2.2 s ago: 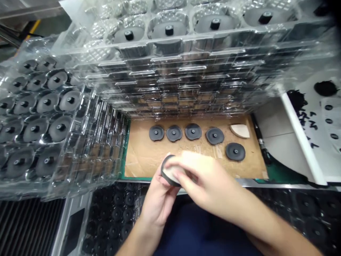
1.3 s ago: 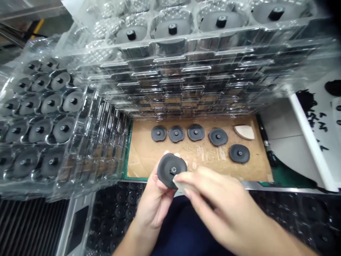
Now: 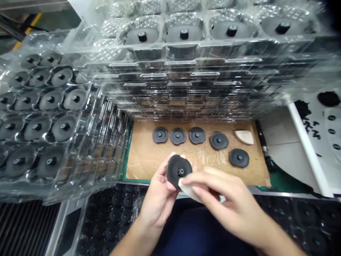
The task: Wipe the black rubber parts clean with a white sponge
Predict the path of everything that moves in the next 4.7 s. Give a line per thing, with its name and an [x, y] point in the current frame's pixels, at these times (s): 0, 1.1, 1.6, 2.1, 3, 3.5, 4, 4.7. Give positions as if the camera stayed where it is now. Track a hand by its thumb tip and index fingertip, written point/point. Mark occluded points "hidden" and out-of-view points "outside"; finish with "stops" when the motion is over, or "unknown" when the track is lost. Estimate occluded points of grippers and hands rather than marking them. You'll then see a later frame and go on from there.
black oval rubber part: [180, 172] [188, 182] hidden hidden [195, 189] [199, 205] [185, 179] [171, 155]
white wedge sponge: [190, 188] [215, 173] [206, 171] [192, 170] [217, 160] hidden hidden [169, 161]
left hand: [182, 175]/[173, 152] [192, 185]/[186, 161] unknown
right hand: [196, 181]/[185, 181] [216, 168]/[210, 161] [197, 185]/[180, 187] [203, 170]/[184, 173] [214, 165]/[206, 159] [204, 194]/[182, 198] [193, 170]/[175, 178] [175, 160]/[162, 156]

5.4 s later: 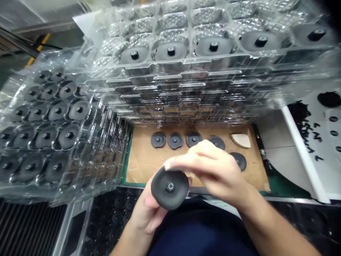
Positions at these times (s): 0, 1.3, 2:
black oval rubber part: [170, 187] [203, 206] [149, 184]
white wedge sponge: [170, 166] hidden [184, 167]
left hand: [160, 191]/[172, 162] [199, 204]/[206, 170] [127, 184]/[154, 164]
right hand: [189, 166]/[171, 169] [219, 197]/[193, 197] [190, 167]/[181, 166]

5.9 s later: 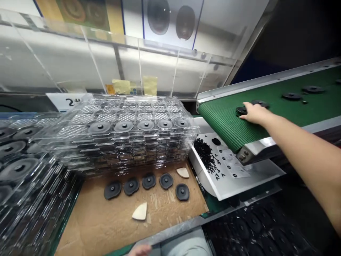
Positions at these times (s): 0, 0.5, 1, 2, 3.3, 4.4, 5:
black oval rubber part: [242, 111] [171, 223] [116, 230] [96, 213] [113, 225] [114, 216] [116, 210]
white wedge sponge: [140, 212] [140, 212] [140, 212] [126, 228] [133, 212] [135, 201] [140, 214]
right hand: [243, 98]/[239, 100] [178, 229]/[166, 190] [137, 235]/[138, 210] [129, 228]/[123, 223] [137, 216]/[125, 215] [134, 215]/[124, 210] [144, 222]/[134, 214]

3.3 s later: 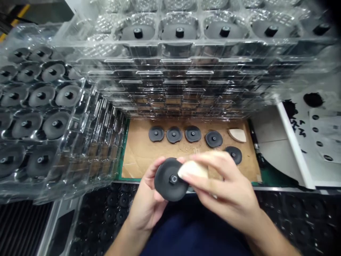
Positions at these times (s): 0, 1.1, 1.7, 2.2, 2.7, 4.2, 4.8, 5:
black oval rubber part: [172, 179] [173, 173] [170, 160] [201, 210] [208, 230] [178, 165] [180, 184] [179, 186]
white wedge sponge: [193, 171] [197, 160] [198, 172] [203, 185] [202, 204] [213, 179] [185, 180] [178, 183]
left hand: [165, 194]/[164, 159] [179, 189]/[155, 162] [165, 166]/[159, 148] [206, 199]/[221, 199] [204, 198]/[218, 198] [177, 174]/[175, 149] [186, 178]/[183, 161] [187, 182]/[185, 164]
right hand: [197, 175]/[183, 172] [196, 176]/[184, 168] [202, 180]/[191, 170] [214, 187]/[196, 207] [226, 214]/[202, 228] [219, 170]/[205, 174] [186, 181]/[171, 176] [191, 182]/[174, 174]

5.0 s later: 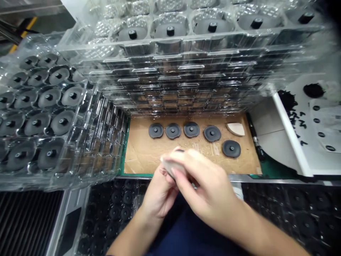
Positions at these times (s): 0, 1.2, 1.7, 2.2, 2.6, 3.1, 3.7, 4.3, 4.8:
black oval rubber part: [175, 173] [178, 163] [169, 151] [176, 167] [176, 163] [176, 158] [166, 149] [173, 158] [173, 162]
white wedge sponge: [172, 167] [198, 168] [190, 167] [179, 159] [171, 148] [193, 174] [197, 161] [180, 169] [207, 174]
left hand: [181, 169]/[182, 154] [181, 168]/[172, 141] [164, 153]/[161, 137] [181, 164]/[177, 148] [185, 164]/[181, 146] [175, 161]/[171, 138] [158, 152]/[158, 137] [176, 166]/[166, 143] [176, 174]/[165, 145]
right hand: [184, 166]/[169, 159] [198, 174]/[184, 168] [194, 163]/[189, 162] [178, 160]/[165, 160] [189, 158]/[172, 150] [193, 172]/[181, 172] [198, 159]/[195, 155] [192, 168]/[179, 159] [206, 171]/[196, 164]

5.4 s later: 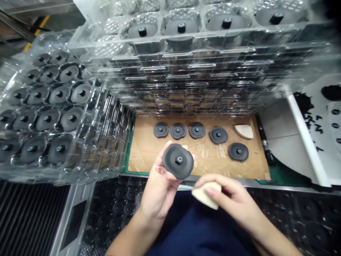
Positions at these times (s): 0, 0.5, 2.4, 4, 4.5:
black oval rubber part: [178, 161] [184, 165] [192, 183] hidden [179, 167]
white wedge sponge: [207, 194] [197, 186] [200, 147] hidden [200, 157]
left hand: [183, 169]/[172, 142] [190, 170]/[179, 145] [194, 193]/[194, 162] [183, 187]/[187, 160] [178, 177]/[178, 150]
right hand: [203, 185]/[197, 187] [190, 179]/[177, 175] [208, 150]/[193, 142] [186, 179]/[169, 189] [200, 160]/[192, 154]

